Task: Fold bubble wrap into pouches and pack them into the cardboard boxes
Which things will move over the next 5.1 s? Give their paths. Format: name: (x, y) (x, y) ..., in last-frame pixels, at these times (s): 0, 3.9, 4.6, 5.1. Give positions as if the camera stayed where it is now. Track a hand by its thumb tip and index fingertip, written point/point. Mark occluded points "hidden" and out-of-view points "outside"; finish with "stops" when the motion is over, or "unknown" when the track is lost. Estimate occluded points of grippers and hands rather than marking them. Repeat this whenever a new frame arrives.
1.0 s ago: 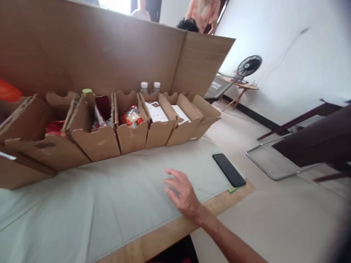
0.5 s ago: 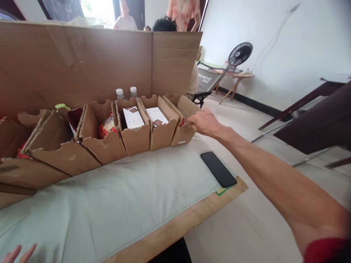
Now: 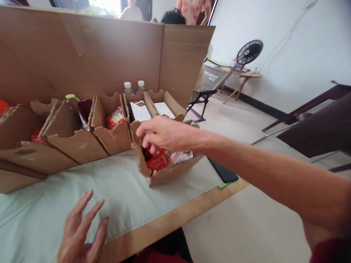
bubble wrap strip: hidden outside outside (113, 196)
left hand: (102, 221)/(104, 202) outside unknown

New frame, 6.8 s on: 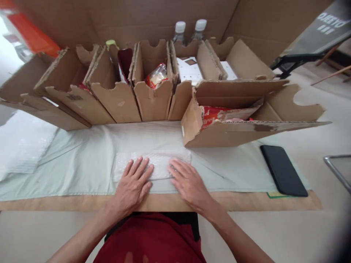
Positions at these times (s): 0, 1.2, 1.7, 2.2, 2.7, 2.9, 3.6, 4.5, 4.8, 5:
bubble wrap strip: (154, 165) (158, 174) (156, 177) (155, 167) (152, 168) (154, 170) (155, 172) (156, 203) (175, 202) (186, 202)
left hand: (149, 179)/(155, 166) (132, 168)/(147, 159) (141, 206)/(150, 202) (143, 191)/(145, 184) (145, 197)/(147, 185) (144, 197)/(148, 192) (146, 182)/(149, 177) (157, 199)/(151, 173) (177, 206)/(168, 177) (185, 209)/(178, 175)
right hand: (172, 176)/(164, 168) (170, 200)/(174, 177) (177, 209)/(177, 183) (162, 184)/(162, 167) (163, 194)/(153, 192) (160, 189)/(151, 190) (161, 186)/(157, 178) (161, 201)/(163, 180) (182, 205)/(179, 196) (194, 206)/(196, 207)

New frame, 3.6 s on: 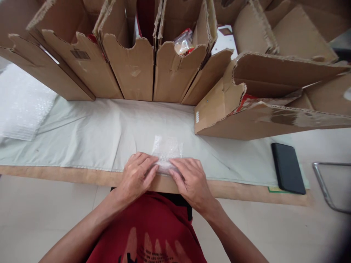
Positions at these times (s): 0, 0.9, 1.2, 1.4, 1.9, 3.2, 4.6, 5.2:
cardboard box with red snack packets: (266, 101) (266, 101) (266, 101) (266, 101) (266, 101) (266, 101) hidden (306, 154)
bubble wrap strip: (166, 156) (166, 186) (184, 187) (196, 188) outside (245, 116) (200, 141) (222, 160)
left hand: (156, 165)/(159, 160) (169, 182)/(161, 156) (187, 190)/(177, 163) (193, 194)/(189, 162) (252, 117)/(259, 121) (202, 137)/(214, 119) (191, 157)/(188, 145) (217, 188)/(211, 146)
right hand: (171, 170)/(167, 162) (172, 184)/(175, 165) (194, 191)/(191, 182) (207, 193)/(209, 194) outside outside (301, 173)/(298, 181) (325, 172)/(304, 156)

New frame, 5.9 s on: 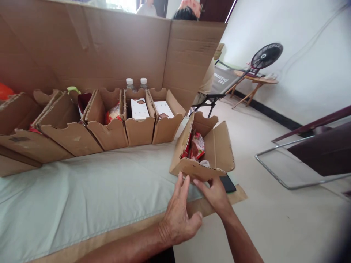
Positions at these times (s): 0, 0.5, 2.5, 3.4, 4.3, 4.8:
cardboard box with red snack packets: (202, 151) (194, 121) (181, 114) stops
cardboard box with white carton: (166, 117) (166, 117) (105, 165) (123, 149) (125, 144) (125, 144)
left hand: (194, 218)/(186, 178) (128, 208)/(135, 194) (90, 192)/(84, 178) (99, 179)/(96, 167) outside (76, 237)/(86, 225)
right hand: (196, 180)/(199, 170) (193, 137)/(193, 129) (157, 161)/(149, 154) (147, 171)/(148, 167) unknown

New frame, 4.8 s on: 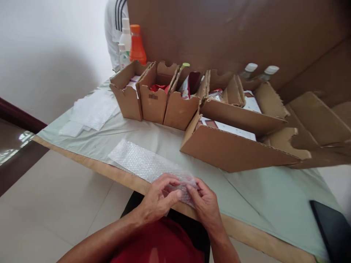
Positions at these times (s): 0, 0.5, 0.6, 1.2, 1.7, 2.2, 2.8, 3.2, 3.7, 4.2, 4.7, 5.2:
bubble wrap strip: (151, 167) (197, 181) (202, 180) (194, 179) (191, 179) (193, 178) (190, 177) (190, 177) (199, 180) (164, 175) (164, 169) (163, 158)
left hand: (180, 191)/(182, 186) (160, 167)/(159, 165) (171, 169)/(173, 166) (175, 174)/(182, 173) (184, 181)/(190, 181) (157, 163)/(155, 160) (140, 159)/(153, 159) (166, 174)/(173, 169) (169, 163)/(165, 161) (158, 129)/(160, 126) (147, 209)/(155, 185) (149, 173)/(153, 161)
right hand: (185, 183)/(183, 178) (264, 193)/(272, 183) (244, 190)/(242, 177) (266, 207)/(261, 199) (200, 188)/(196, 178) (239, 187)/(238, 187) (263, 228)/(249, 212) (200, 187)/(194, 178) (243, 186)/(243, 187) (176, 214)/(171, 189) (177, 193)/(168, 188) (170, 194)/(165, 183)

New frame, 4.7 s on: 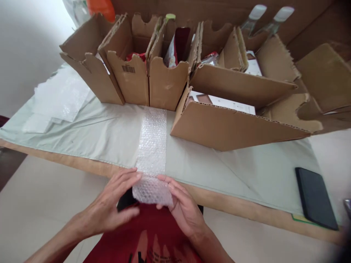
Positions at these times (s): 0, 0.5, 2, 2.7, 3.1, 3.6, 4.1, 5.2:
bubble wrap strip: (152, 157) (151, 144) (149, 149) (145, 170) (168, 175) (309, 112) (275, 121) (275, 121)
left hand: (134, 203)/(141, 177) (137, 163)/(139, 150) (142, 168)/(143, 156) (142, 170)/(146, 163) (162, 176)/(162, 165) (169, 170)/(174, 166) (168, 172)/(175, 167) (202, 190)/(217, 189)
right hand: (167, 181)/(158, 177) (161, 182)/(154, 172) (157, 166)/(151, 161) (155, 173)/(151, 164) (182, 183)/(181, 170) (322, 99)/(333, 105) outside/(333, 91) outside

